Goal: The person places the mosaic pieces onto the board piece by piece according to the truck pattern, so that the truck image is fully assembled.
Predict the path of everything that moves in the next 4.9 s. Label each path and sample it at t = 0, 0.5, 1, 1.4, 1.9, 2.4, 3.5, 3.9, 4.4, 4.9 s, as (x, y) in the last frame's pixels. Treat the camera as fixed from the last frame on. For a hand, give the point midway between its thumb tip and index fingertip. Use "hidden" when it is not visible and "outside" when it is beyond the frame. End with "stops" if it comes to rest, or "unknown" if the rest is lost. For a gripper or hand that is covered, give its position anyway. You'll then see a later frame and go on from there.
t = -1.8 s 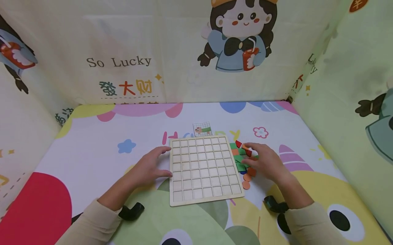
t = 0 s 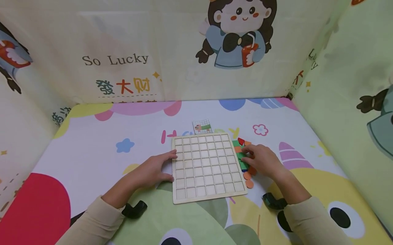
green square tile: (241, 156) (241, 156) (240, 157) (238, 161) (235, 165) stops
right hand: (243, 157) (243, 157) (241, 159) (239, 163) (235, 167) (235, 169) (238, 165) (244, 165) stops

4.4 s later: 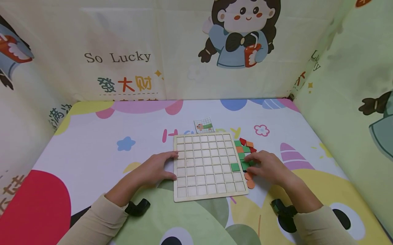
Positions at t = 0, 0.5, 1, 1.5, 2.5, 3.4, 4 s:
green square tile: (245, 165) (245, 165) (245, 164) (241, 162) (229, 165) (227, 168) (226, 167)
right hand: (247, 168) (247, 168) (247, 167) (243, 164) (231, 167) (228, 171) (228, 170)

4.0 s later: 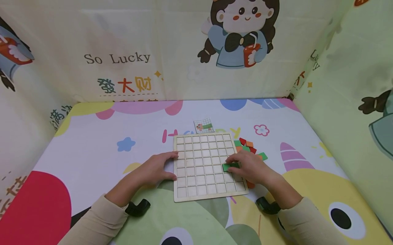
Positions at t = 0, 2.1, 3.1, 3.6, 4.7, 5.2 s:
right hand: (228, 170) (241, 161) (251, 161) stops

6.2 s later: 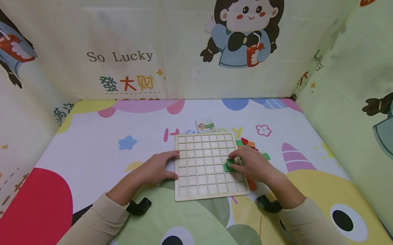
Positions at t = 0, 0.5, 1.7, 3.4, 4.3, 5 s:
green square tile: (231, 162) (223, 166) (210, 169) stops
right hand: (230, 165) (223, 168) (209, 172) (222, 164) (245, 165) (246, 164)

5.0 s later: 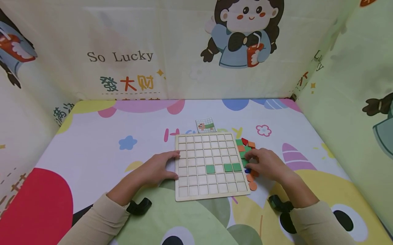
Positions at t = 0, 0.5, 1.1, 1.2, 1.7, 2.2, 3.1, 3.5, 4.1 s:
green square tile: (246, 163) (245, 163) (246, 163) (246, 163) (244, 162) (236, 163) (223, 165) (220, 167) (219, 168)
right hand: (246, 164) (245, 165) (246, 165) (246, 165) (246, 165) (237, 165) (223, 168) (221, 169) (219, 170)

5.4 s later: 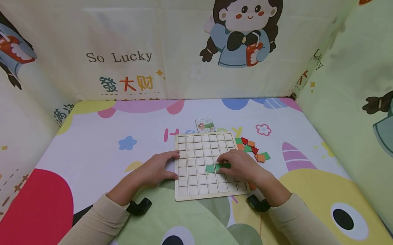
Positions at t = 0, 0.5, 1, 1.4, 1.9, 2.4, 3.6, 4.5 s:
right hand: (219, 169) (224, 165) (240, 157) (243, 156) (244, 157) (244, 157) (244, 154) (245, 157)

